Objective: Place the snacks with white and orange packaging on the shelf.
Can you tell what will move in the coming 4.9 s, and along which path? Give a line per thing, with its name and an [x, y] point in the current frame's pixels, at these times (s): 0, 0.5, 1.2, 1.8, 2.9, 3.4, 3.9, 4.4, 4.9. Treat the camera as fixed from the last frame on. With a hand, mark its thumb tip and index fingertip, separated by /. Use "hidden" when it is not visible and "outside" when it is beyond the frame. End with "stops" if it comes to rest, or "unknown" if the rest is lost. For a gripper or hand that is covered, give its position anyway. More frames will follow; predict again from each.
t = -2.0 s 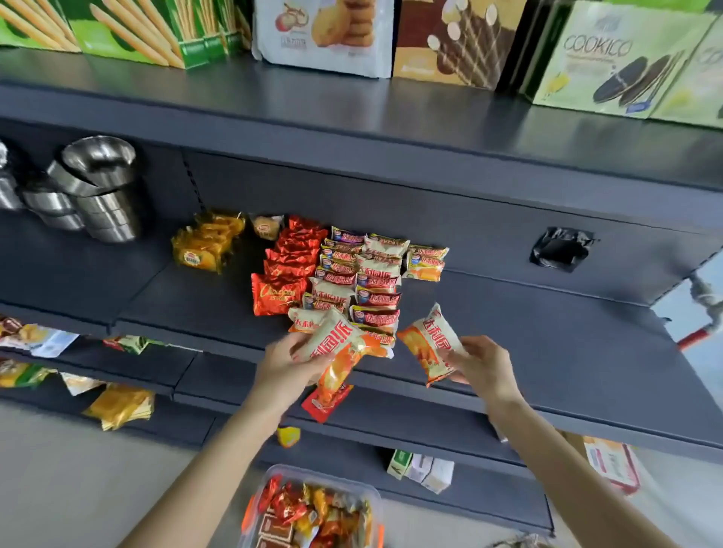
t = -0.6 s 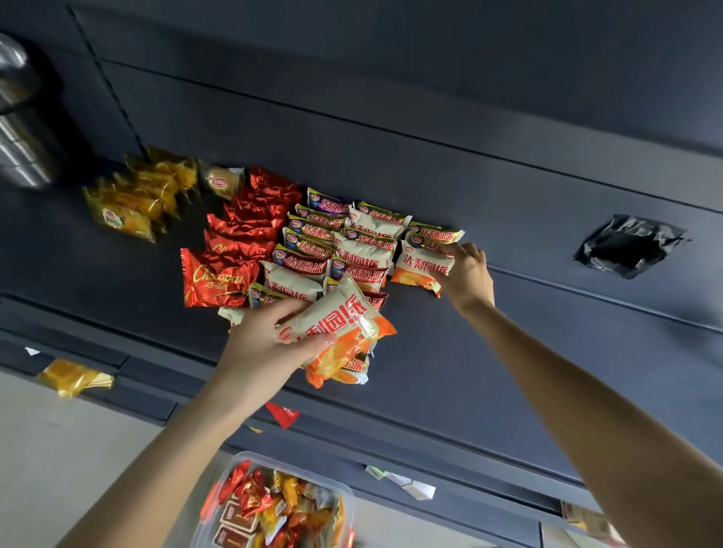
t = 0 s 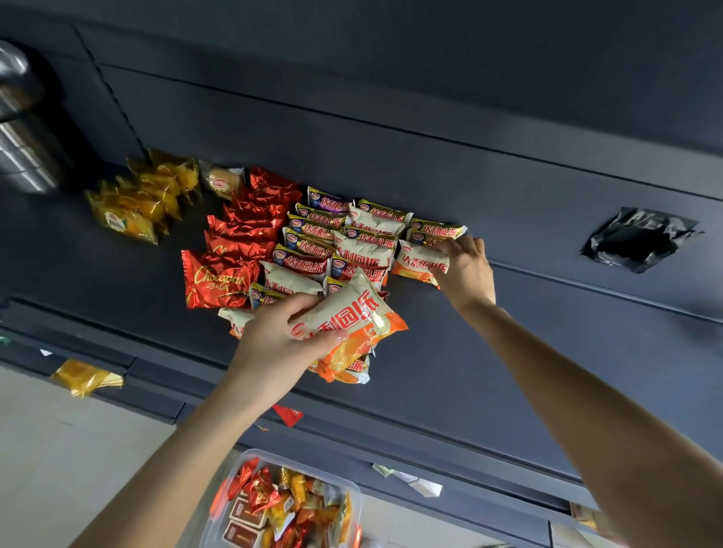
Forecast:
white and orange snack pack: [351, 323] [353, 322] [449, 303] [422, 278] [407, 298] [419, 278] [419, 279] stops
left hand: [344, 335]/[343, 311] [358, 336]/[341, 301] [324, 324]/[311, 305] [321, 383]/[309, 374] [263, 425]/[254, 407] [289, 411]/[279, 400] [294, 411]/[283, 398] [255, 464]/[245, 425] outside/[185, 495]
right hand: [435, 267]/[444, 246] [441, 271]/[446, 249] [447, 316]/[462, 295] [426, 289]/[451, 272] [413, 321]/[426, 289] [432, 269]/[446, 276] [435, 271]/[451, 282] [398, 397]/[436, 369] outside/[324, 502]

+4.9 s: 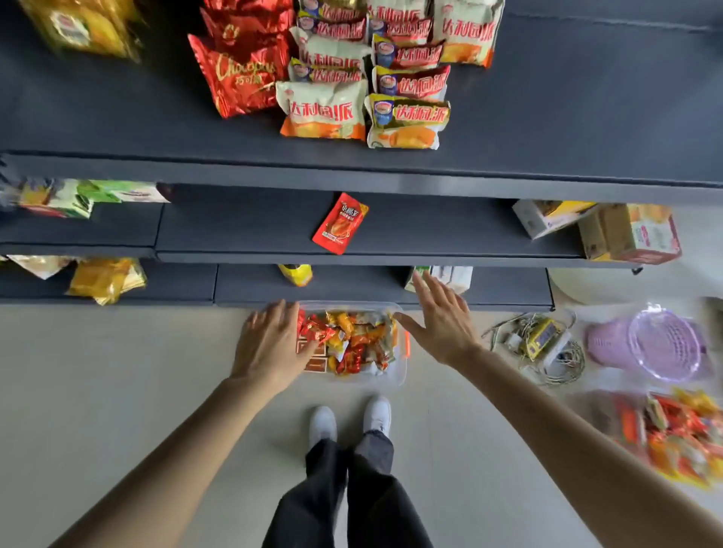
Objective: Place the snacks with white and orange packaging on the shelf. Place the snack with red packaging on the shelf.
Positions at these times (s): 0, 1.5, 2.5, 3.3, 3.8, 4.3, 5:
red Chocopai pack: [315, 330] [313, 330] [270, 348] [278, 343] [278, 337] [269, 336] [139, 386]
red Chocopai pack: [297, 326] [297, 326] [294, 329] [309, 335] [308, 329] [302, 326] [199, 353]
left hand: [318, 334]/[293, 294] [297, 334]/[291, 321] [264, 352]/[268, 351] [275, 342]/[274, 338] [277, 337]/[277, 333] [267, 337]/[264, 330] [135, 394]/[130, 376]
right hand: [392, 309]/[416, 266] [312, 334]/[318, 323] [300, 334]/[296, 316] [309, 328]/[310, 324] [314, 327]/[305, 316] [305, 332]/[300, 320] [197, 356]/[208, 342]

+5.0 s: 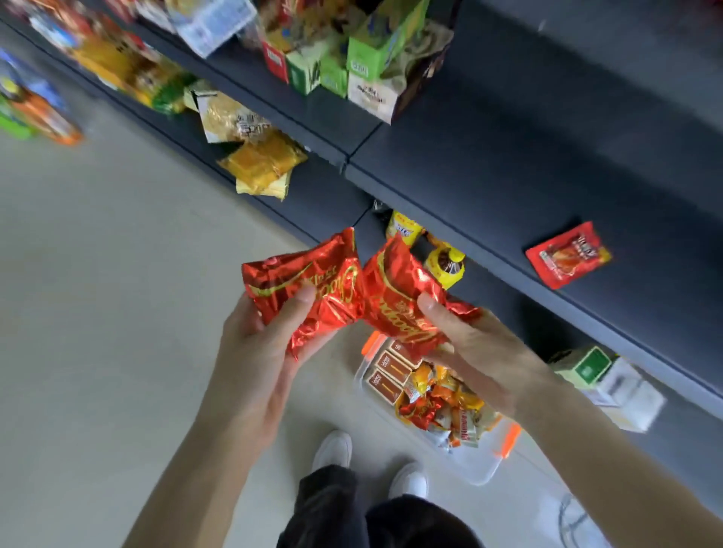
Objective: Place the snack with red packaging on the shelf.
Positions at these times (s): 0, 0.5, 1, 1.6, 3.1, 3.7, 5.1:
red Chocopai pack: [305, 288] [361, 90] outside outside outside outside outside
red Chocopai pack: [407, 297] [617, 105] outside outside outside outside outside
right hand: [416, 301]/[402, 291] [681, 70]/[600, 125] outside unknown

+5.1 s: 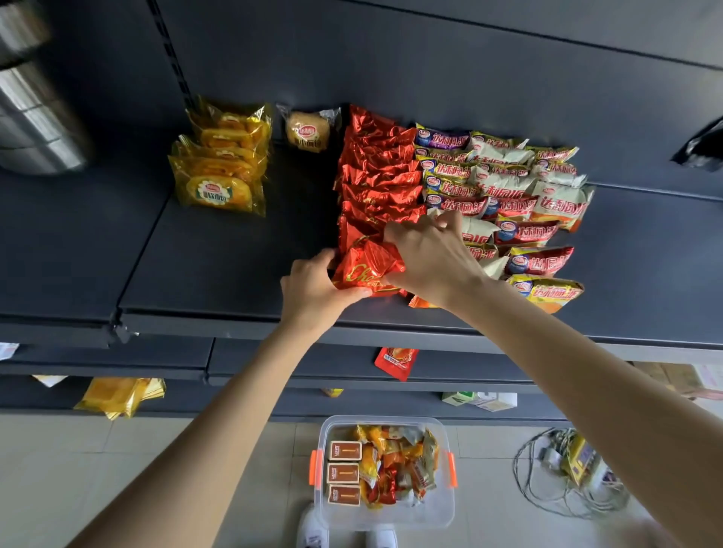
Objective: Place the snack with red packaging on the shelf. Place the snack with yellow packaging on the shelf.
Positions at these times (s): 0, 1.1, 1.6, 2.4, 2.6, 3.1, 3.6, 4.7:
yellow wrapped cake: [369, 462] [369, 462] [369, 462] [369, 462] [369, 462] [369, 462] [369, 462] [334, 455]
left hand: [384, 289]/[348, 262] [370, 275]/[336, 243] [364, 295]/[314, 244] [403, 535]/[361, 470] outside/[335, 509] [343, 529]/[316, 505] [344, 468]/[326, 444] [344, 478]/[340, 468]
right hand: [381, 273]/[389, 238] [392, 273]/[396, 215] [394, 305]/[406, 221] [435, 506]/[435, 433] [425, 525]/[430, 465] [396, 519]/[406, 484] [365, 479]/[366, 449] [376, 446]/[382, 433]

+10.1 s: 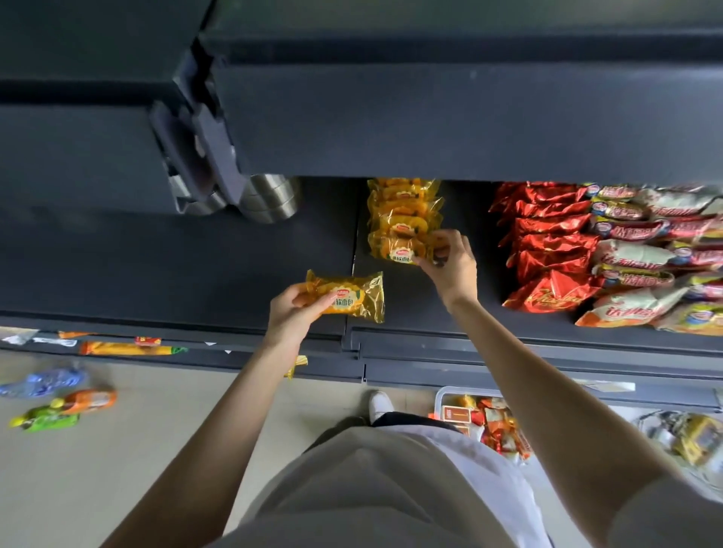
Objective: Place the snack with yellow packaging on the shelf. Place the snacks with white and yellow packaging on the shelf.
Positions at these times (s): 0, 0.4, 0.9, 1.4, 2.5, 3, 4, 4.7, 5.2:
yellow wrapped cake: [345, 296] [383, 282] [402, 268] [403, 277] [405, 279] [405, 279] hidden hidden hidden
white and yellow snack pack: hidden hidden hidden hidden hidden hidden [538, 427] [533, 428] [492, 431]
left hand: [336, 296]/[325, 289] [377, 283]/[361, 274] [394, 273]/[377, 259] [385, 287]/[355, 265] outside/[410, 502] outside/[484, 538] [474, 426]/[455, 403] [504, 438]/[502, 416] [493, 435]/[490, 423]
right hand: [412, 257]/[434, 237] [401, 293]/[413, 287] [416, 279]/[433, 272] [424, 298]/[447, 280] outside/[551, 517] outside/[677, 539] [533, 426]/[545, 409] [531, 419]/[533, 406] [505, 433]/[498, 429]

